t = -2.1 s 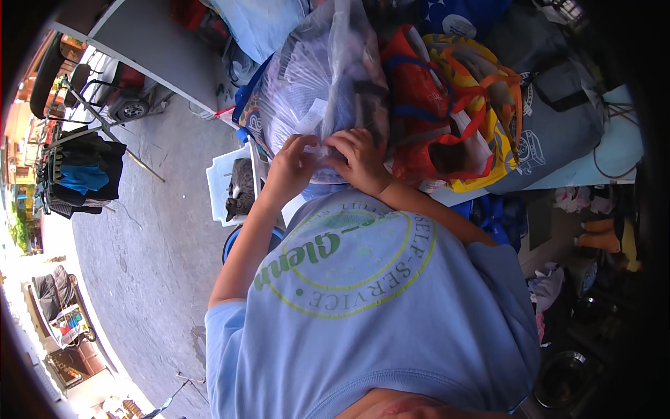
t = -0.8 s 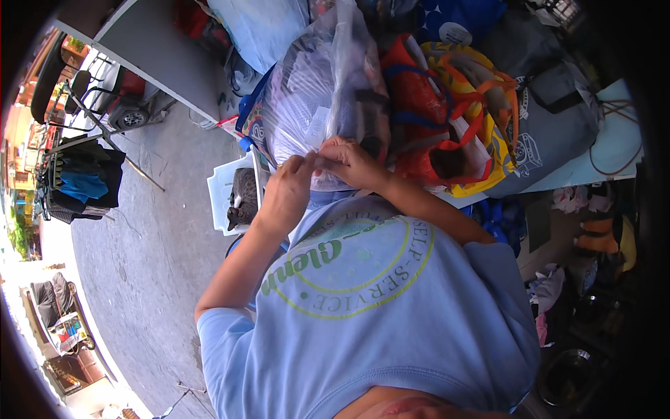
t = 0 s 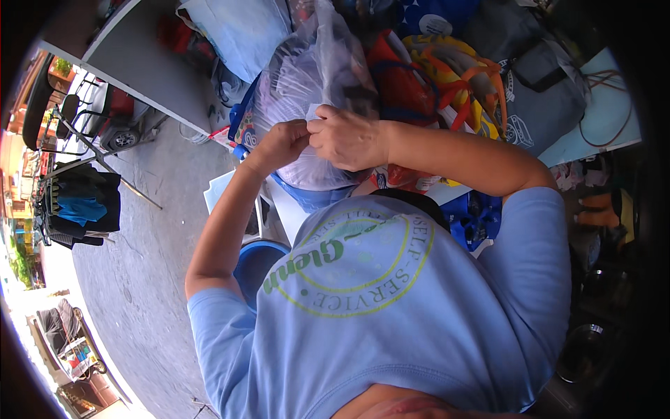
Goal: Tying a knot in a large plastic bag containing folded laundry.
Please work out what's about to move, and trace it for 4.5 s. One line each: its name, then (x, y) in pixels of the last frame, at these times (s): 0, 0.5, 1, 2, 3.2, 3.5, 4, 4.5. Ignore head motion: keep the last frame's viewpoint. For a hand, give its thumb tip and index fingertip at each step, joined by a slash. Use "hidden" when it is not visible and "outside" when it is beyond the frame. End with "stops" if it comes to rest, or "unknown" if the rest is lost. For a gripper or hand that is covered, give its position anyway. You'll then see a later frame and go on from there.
clear plastic bag of folded laundry: (312, 107) (316, 102) (324, 102) (341, 102) (334, 99) (335, 101) (328, 106) (323, 98)
left hand: (312, 140)/(314, 135) (322, 166)/(317, 170) (315, 167)/(318, 163) (317, 148)/(315, 149) (315, 156)/(312, 157) (322, 153)/(321, 142) (317, 159)/(322, 154) (321, 164)/(326, 148)
right hand: (332, 158)/(335, 152) (325, 155)/(327, 159) (311, 159)/(313, 158) (320, 157)/(325, 149) (320, 148)/(323, 148) (320, 147)/(322, 146) (322, 152)/(328, 154) (317, 164)/(322, 169)

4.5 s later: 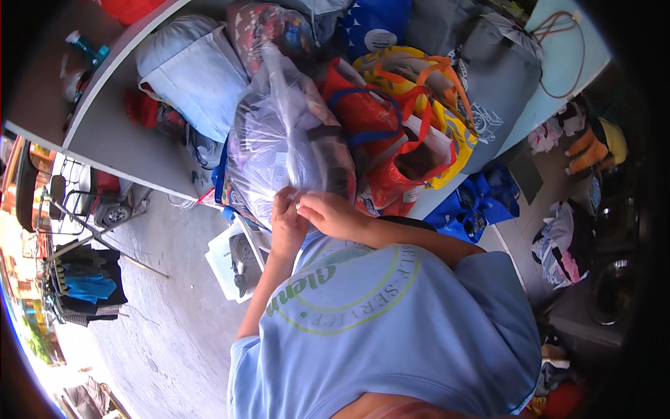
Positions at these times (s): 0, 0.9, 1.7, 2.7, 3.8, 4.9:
clear plastic bag of folded laundry: (289, 147) (277, 139) (289, 156) (288, 162) (279, 159) (283, 166)
left hand: (305, 209)/(305, 193) (308, 206)/(301, 192) (305, 111)/(262, 92) (265, 85)/(271, 80) (279, 150)/(255, 140) (285, 118)/(265, 106)
right hand: (299, 211)/(305, 214) (289, 125)/(289, 117) (270, 80)/(270, 77) (261, 118)/(260, 89) (262, 97)/(260, 95) (274, 86)/(265, 93)

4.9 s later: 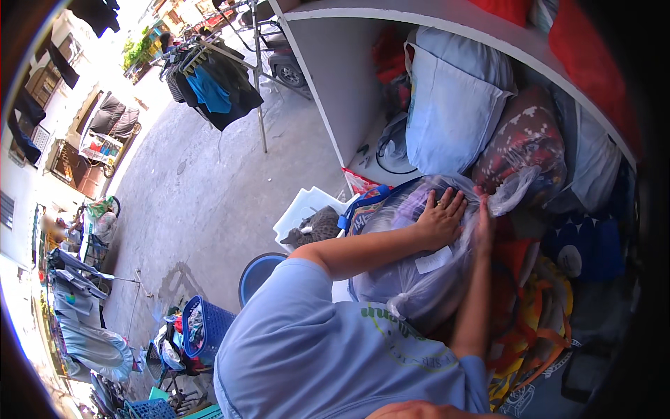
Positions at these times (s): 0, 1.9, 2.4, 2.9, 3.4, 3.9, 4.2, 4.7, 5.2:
clear plastic bag of folded laundry: (414, 251) (411, 261) (413, 251) (422, 256) (419, 253) (427, 257) stops
left hand: (461, 230)/(463, 200) (473, 208)/(492, 205) (499, 184)/(489, 179) (487, 194)/(481, 193) (477, 191)/(480, 191) (475, 222)/(477, 226) (473, 226)/(479, 223) (486, 207)/(492, 227) (461, 217)/(451, 215)
right hand: (486, 198)/(476, 188) (486, 208)/(476, 210) (486, 196)/(498, 187) (491, 204)/(492, 200) (481, 194)/(483, 200) (500, 186)/(505, 192) (502, 176)/(502, 183) (486, 214)/(483, 209) (493, 222)/(489, 223)

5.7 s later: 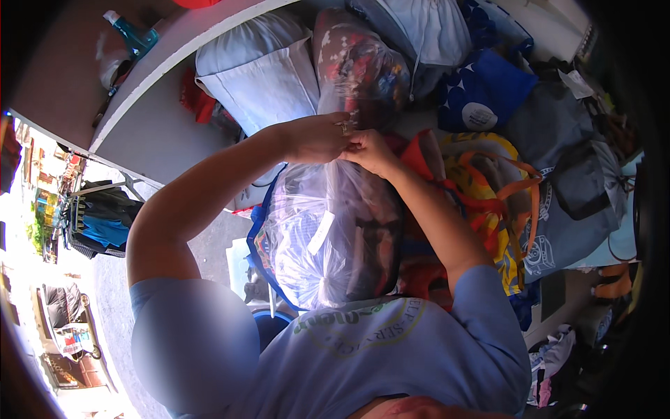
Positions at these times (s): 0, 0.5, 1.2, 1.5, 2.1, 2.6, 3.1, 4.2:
left hand: (325, 147)/(336, 146) (342, 178)/(340, 186) (346, 153)/(355, 159) (328, 178)/(323, 180) (338, 144)/(343, 143) (334, 127)/(335, 119) (343, 180)/(351, 180) (330, 147)/(335, 144)
right hand: (337, 155)/(334, 147) (350, 150)/(350, 154) (332, 194)/(328, 199) (348, 149)/(343, 144) (356, 180)/(346, 169) (347, 161)/(351, 159) (338, 163)/(337, 161) (344, 167)/(344, 164)

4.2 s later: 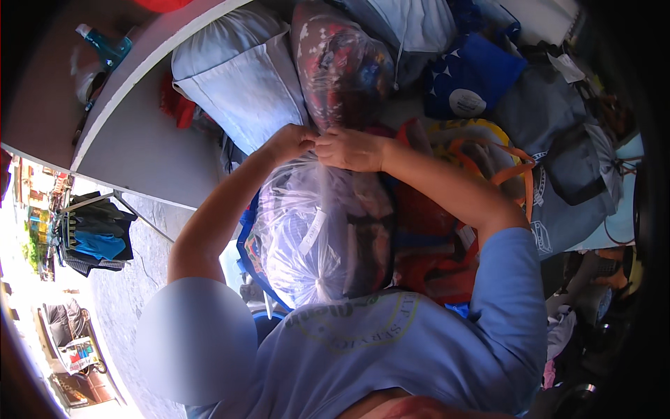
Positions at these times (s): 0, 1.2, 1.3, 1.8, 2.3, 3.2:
left hand: (313, 144)/(318, 140) (326, 168)/(334, 163) (325, 167)/(330, 162) (327, 170)/(328, 161) (320, 165)/(321, 158) (322, 176)/(326, 168)

